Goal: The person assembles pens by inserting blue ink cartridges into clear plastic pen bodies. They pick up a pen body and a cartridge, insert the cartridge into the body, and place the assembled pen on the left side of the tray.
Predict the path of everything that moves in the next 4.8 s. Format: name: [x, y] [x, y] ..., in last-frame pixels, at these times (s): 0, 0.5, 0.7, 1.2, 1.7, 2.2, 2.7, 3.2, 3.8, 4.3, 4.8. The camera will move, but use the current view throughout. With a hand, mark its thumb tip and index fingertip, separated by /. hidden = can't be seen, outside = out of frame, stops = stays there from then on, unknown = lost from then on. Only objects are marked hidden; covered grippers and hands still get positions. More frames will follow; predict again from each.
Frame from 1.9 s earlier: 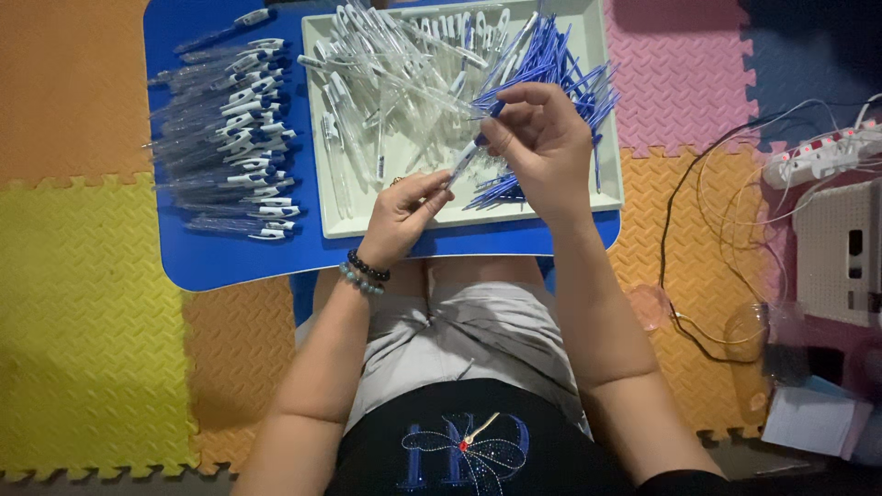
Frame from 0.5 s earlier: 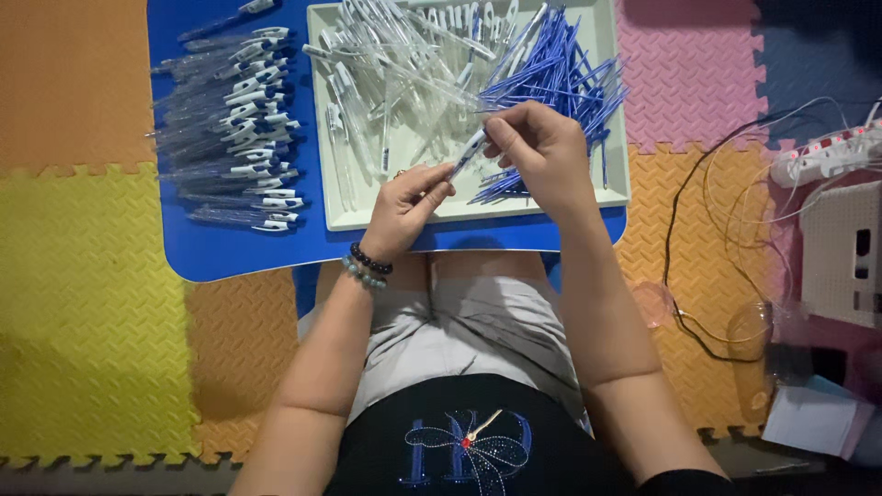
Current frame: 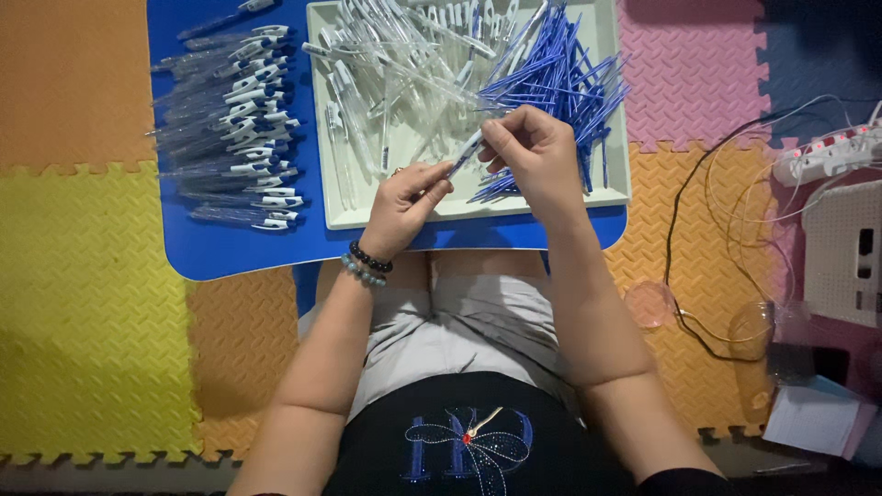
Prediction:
clear pen with white clip: [462, 158] [460, 158] [460, 158] [462, 157] [463, 159] [459, 157] [225, 173] [225, 166] hidden hidden hidden
left hand: [449, 182]/[456, 162] [446, 180]/[454, 159] [446, 180]/[455, 159] [445, 181]/[455, 162] [449, 182]/[458, 165] [437, 185]/[446, 167] [210, 186]/[219, 167] [212, 185]/[218, 159] [395, 144]/[376, 115] [381, 134]/[378, 115] [399, 121]/[402, 104]
right hand: [485, 126]/[487, 136] [486, 124]/[481, 130] [489, 126]/[481, 126] [491, 125]/[481, 119] [489, 125]/[489, 135] [501, 124]/[493, 118] [576, 135]/[568, 130] [520, 150]/[526, 151] [514, 145]/[510, 127] [502, 138]/[503, 129] [488, 125]/[490, 121]

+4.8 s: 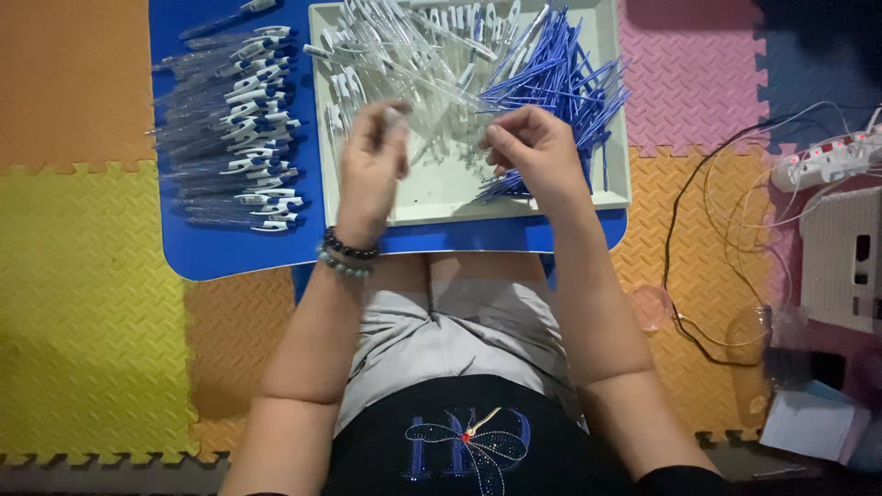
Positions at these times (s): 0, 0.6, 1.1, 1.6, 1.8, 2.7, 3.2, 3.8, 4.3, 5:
clear pen body with white clip: [391, 127] [455, 153] [457, 159] [426, 140] [423, 140] [451, 155] [458, 171] [463, 174] [443, 167] [424, 149]
blue ink cartridge: hidden hidden hidden hidden hidden [515, 133] [511, 136] [488, 148] [442, 170] [423, 152]
left hand: [401, 123]/[404, 106] [459, 159]/[462, 128] [460, 165]/[462, 142] [433, 150]/[428, 113] [424, 151]/[424, 118] [450, 164]/[469, 151] [456, 173]/[478, 167] [454, 175]/[482, 167] [446, 181]/[460, 161] [428, 156]/[424, 126]
right hand: [490, 128]/[492, 124] [494, 120]/[497, 116] [472, 140]/[473, 133] [514, 161]/[519, 160] [506, 167]/[514, 172] [575, 92]/[577, 88] [553, 96]/[569, 100] [503, 121]/[505, 110] [528, 143]/[533, 142] [557, 191]/[557, 181]

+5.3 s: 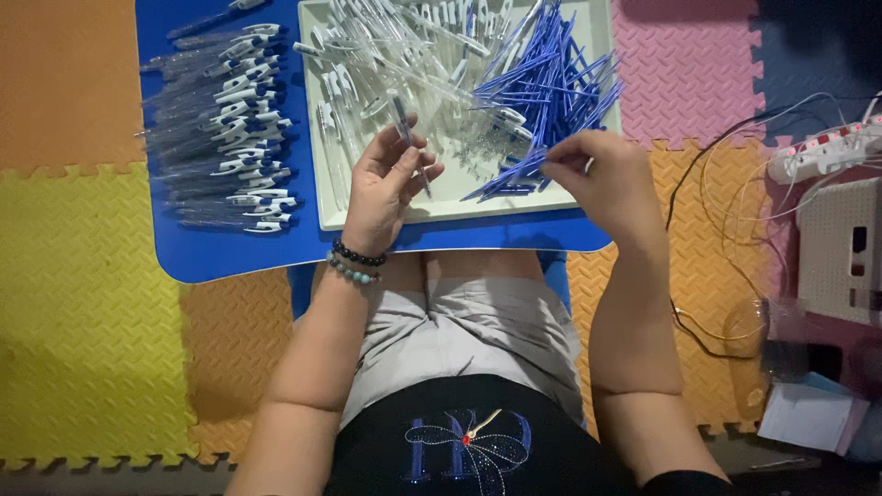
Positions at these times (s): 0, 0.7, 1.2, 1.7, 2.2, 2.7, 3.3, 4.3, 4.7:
clear pen body with white clip: [411, 145] [443, 154] [462, 163] [462, 162] [462, 162] [463, 162] [468, 161] [466, 150] [461, 152]
small blue pen plunger: hidden [461, 176] [488, 130] [486, 135] [487, 131] [479, 134] [475, 136] [485, 121] hidden
left hand: [416, 148]/[413, 117] [447, 166]/[441, 130] [457, 191]/[462, 161] [456, 190]/[462, 160] [454, 188]/[460, 157] [460, 188]/[462, 163] [475, 185]/[473, 161] [456, 179]/[464, 156] [449, 173]/[455, 151]
right hand: [550, 170]/[550, 159] [463, 191]/[469, 175] [507, 105]/[524, 89] [492, 115]/[510, 104] [498, 113]/[501, 96] [487, 119]/[482, 102] [482, 115]/[469, 100] [495, 111]/[485, 103] [488, 124]/[480, 118]

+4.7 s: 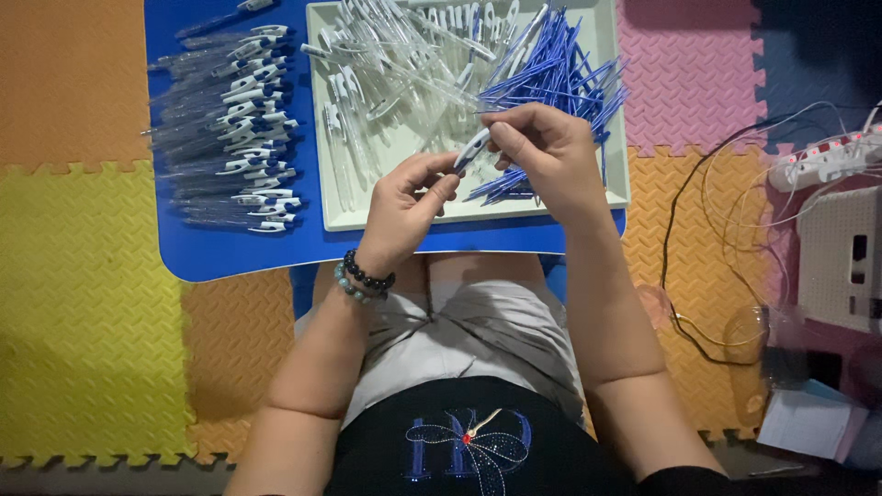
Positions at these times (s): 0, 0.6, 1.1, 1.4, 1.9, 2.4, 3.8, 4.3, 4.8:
clear pen body with white clip: [467, 154] [461, 157] [315, 136] [225, 165] [225, 165] hidden hidden hidden hidden
clear pen body with white clip: hidden hidden hidden hidden hidden hidden [460, 164] [462, 168] [447, 150]
left hand: [455, 175]/[461, 153] [449, 176]/[455, 155] [306, 156]/[318, 129] [211, 179]/[225, 163] [220, 178]/[221, 158] [357, 159]/[360, 145] [446, 197]/[457, 161] [445, 198]/[458, 165] [438, 184]/[441, 149]
right hand: [495, 127]/[487, 121] [491, 128]/[483, 125] [523, 130]/[518, 111] [543, 138]/[538, 128] [537, 168]/[540, 159] [492, 165]/[496, 165] [499, 130]/[510, 123] [493, 142]/[496, 135] [539, 143]/[541, 143]

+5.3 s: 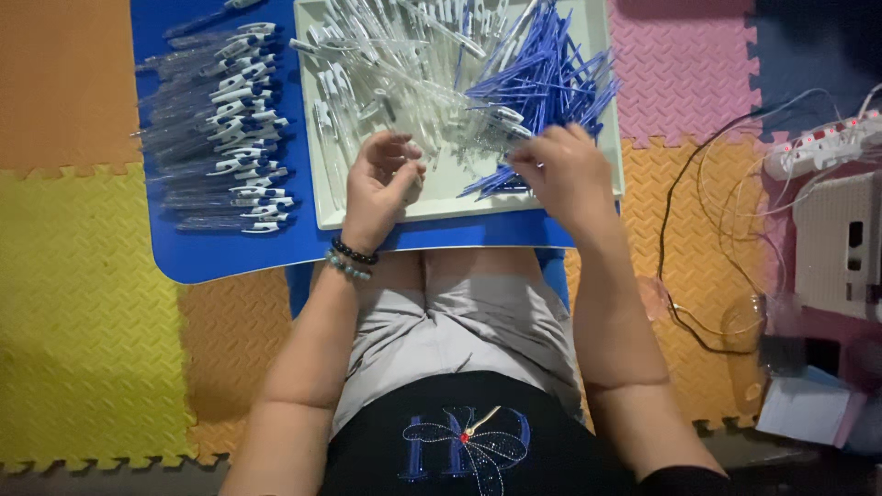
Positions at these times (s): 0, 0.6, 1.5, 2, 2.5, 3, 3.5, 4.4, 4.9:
clear pen body with white clip: [401, 138] [403, 144] [402, 138] [437, 149] [440, 154] [442, 156] [441, 150] [408, 136] [411, 141]
blue ink cartridge: hidden [492, 180] [425, 134] [490, 109] [483, 108] [483, 100] [445, 145] [408, 136] [411, 141]
left hand: [414, 163]/[408, 134] [414, 166]/[409, 136] [415, 164]/[412, 133] [432, 183]/[440, 157] [432, 187]/[440, 160] [432, 188]/[443, 162] [430, 185]/[438, 158] [417, 170]/[415, 142] [418, 171]/[416, 145]
right hand: [512, 166]/[517, 162] [508, 181]/[509, 176] [427, 152]/[441, 129] [536, 86]/[563, 70] [518, 84]/[539, 67] [499, 71]/[514, 58] [455, 115]/[458, 106] [510, 155]/[510, 147] [514, 204]/[513, 193]

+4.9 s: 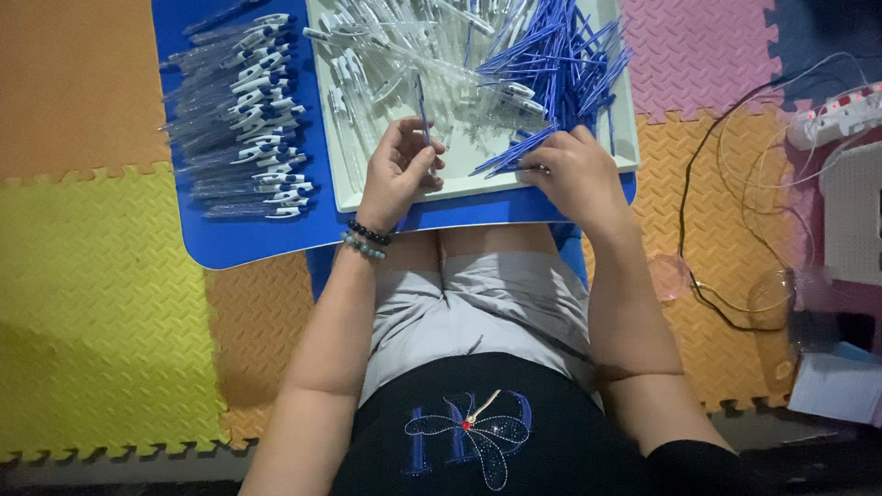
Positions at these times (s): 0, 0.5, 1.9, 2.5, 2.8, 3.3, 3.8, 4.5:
clear pen body with white clip: [425, 120] [433, 115] [462, 133] stops
left hand: [432, 149]/[430, 124] [439, 153]/[436, 124] [447, 167]/[457, 143] stops
right hand: [528, 179]/[527, 168] [511, 173]/[509, 166] [495, 78]/[496, 61] [478, 82]/[493, 69] [475, 86]/[487, 71] [481, 88]/[480, 88] [477, 88]/[481, 99] [468, 97]/[472, 88]

